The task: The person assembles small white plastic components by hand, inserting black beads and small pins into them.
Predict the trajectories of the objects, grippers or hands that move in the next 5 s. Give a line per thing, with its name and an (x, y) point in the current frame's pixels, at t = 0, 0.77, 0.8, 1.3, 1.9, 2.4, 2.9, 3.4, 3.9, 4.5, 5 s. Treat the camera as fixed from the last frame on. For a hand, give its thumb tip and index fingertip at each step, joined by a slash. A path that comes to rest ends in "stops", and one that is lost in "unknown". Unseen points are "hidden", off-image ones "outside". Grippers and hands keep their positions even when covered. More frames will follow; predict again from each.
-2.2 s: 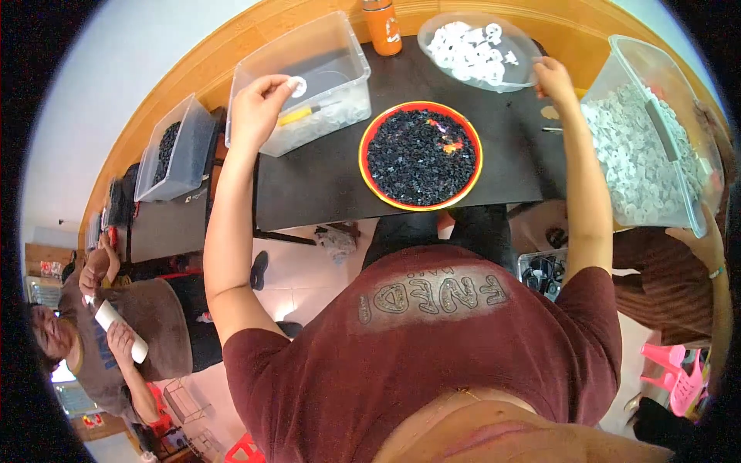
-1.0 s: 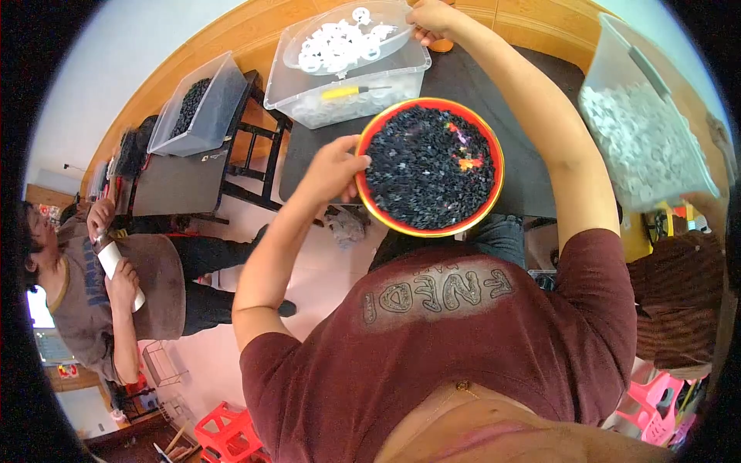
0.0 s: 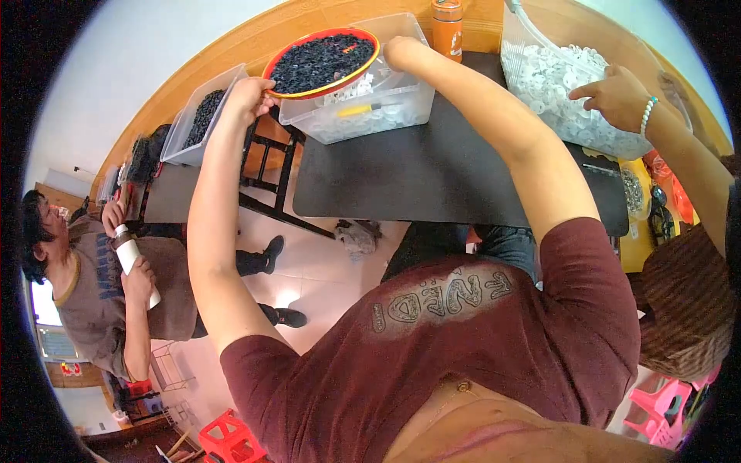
red and yellow bowl of black beads: (321, 64) (352, 78) (354, 77) (376, 71) stops
round white plastic component with pin: hidden hidden hidden hidden (659, 233) (659, 233) (659, 233) (659, 233) (659, 233) (595, 175) (595, 172)
left hand: (272, 80)/(275, 88) (321, 88)/(319, 96) (322, 91)/(317, 99) (358, 90)/(347, 83) (347, 101)/(344, 89) (462, 180)/(469, 170) (355, 70)/(351, 79) (354, 79)/(354, 79) (384, 72)/(380, 67) (519, 172)/(521, 167) (546, 158)/(549, 152)
right hand: (394, 59)/(394, 60) (427, 59)/(430, 61) (427, 63)/(430, 67) (441, 101)/(444, 112) (481, 168)/(479, 161) (492, 164)/(487, 162) (488, 164)/(485, 163) (491, 165)/(487, 164) (536, 190)/(533, 185) (569, 169)/(578, 155) (546, 160)/(553, 145)

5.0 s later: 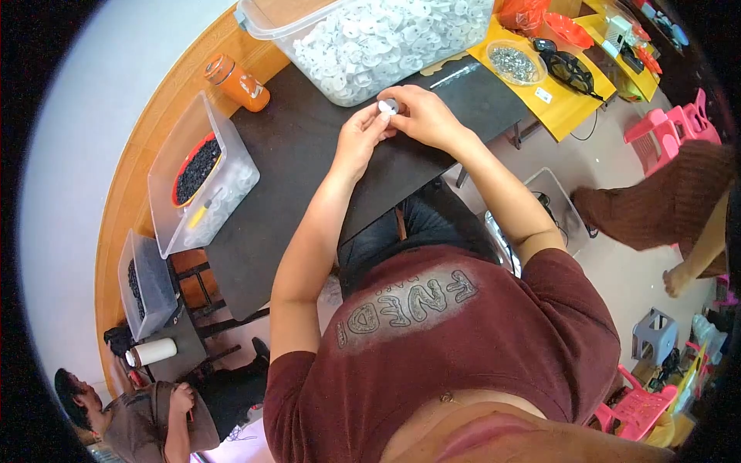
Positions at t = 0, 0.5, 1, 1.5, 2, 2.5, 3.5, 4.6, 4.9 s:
round white plastic component with pin: (388, 108) (373, 118) stops
left hand: (386, 114)/(391, 103) (373, 112)/(389, 102) (371, 114)/(385, 101) (367, 112)/(384, 101) (370, 114)/(384, 99) (361, 112)/(378, 100) (372, 120)/(376, 104) (382, 122)/(376, 105) (385, 121)/(381, 105)

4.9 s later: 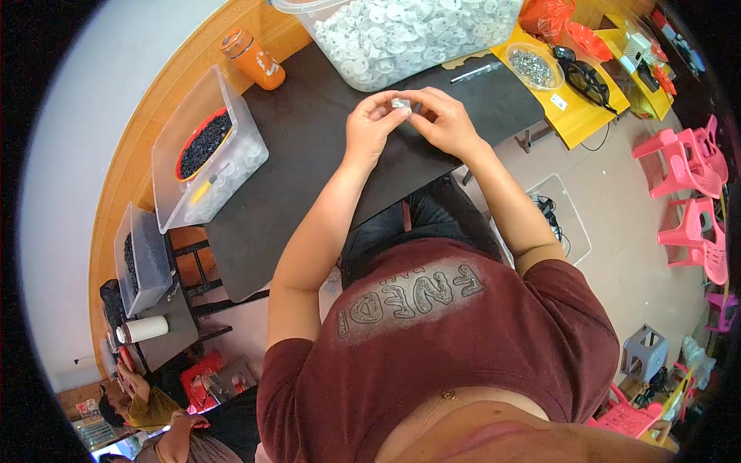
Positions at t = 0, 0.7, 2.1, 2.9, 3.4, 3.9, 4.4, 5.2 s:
round white plastic component with pin: (402, 104) (399, 109) (376, 92) (377, 95) (377, 97) (379, 98) (384, 101) (389, 100)
left hand: (403, 109)/(400, 94) (393, 104)/(400, 96) (356, 92)/(377, 83) (356, 91)/(381, 85) (353, 90)/(383, 88) (354, 91)/(384, 90) (363, 92)/(388, 90) (371, 94)/(389, 92)
right hand: (411, 117)/(400, 95) (407, 120)/(396, 98) (409, 112)/(405, 101) (411, 112)/(406, 102) (411, 111)/(407, 103) (411, 111)/(407, 103) (413, 108)/(406, 91) (411, 120)/(389, 107)

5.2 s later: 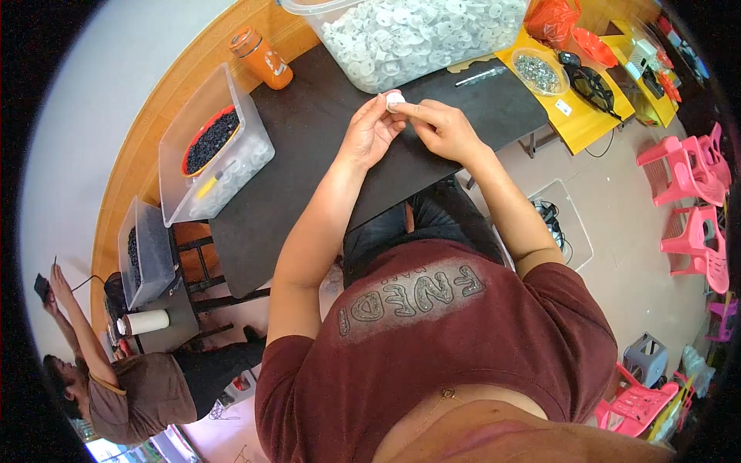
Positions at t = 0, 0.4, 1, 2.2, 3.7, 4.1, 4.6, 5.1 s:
left hand: (377, 95)/(395, 94) (371, 94)/(393, 92) (377, 97)/(391, 91) (387, 100)/(398, 90) (382, 94)/(395, 85) (385, 100)/(395, 89) (390, 96)/(398, 84) (395, 100)/(403, 87)
right hand: (416, 122)/(395, 108) (417, 117)/(403, 98) (418, 111)/(407, 93) (425, 103)/(419, 89) (423, 101)/(419, 94) (422, 110)/(418, 101) (418, 102)/(412, 91) (416, 105)/(415, 93)

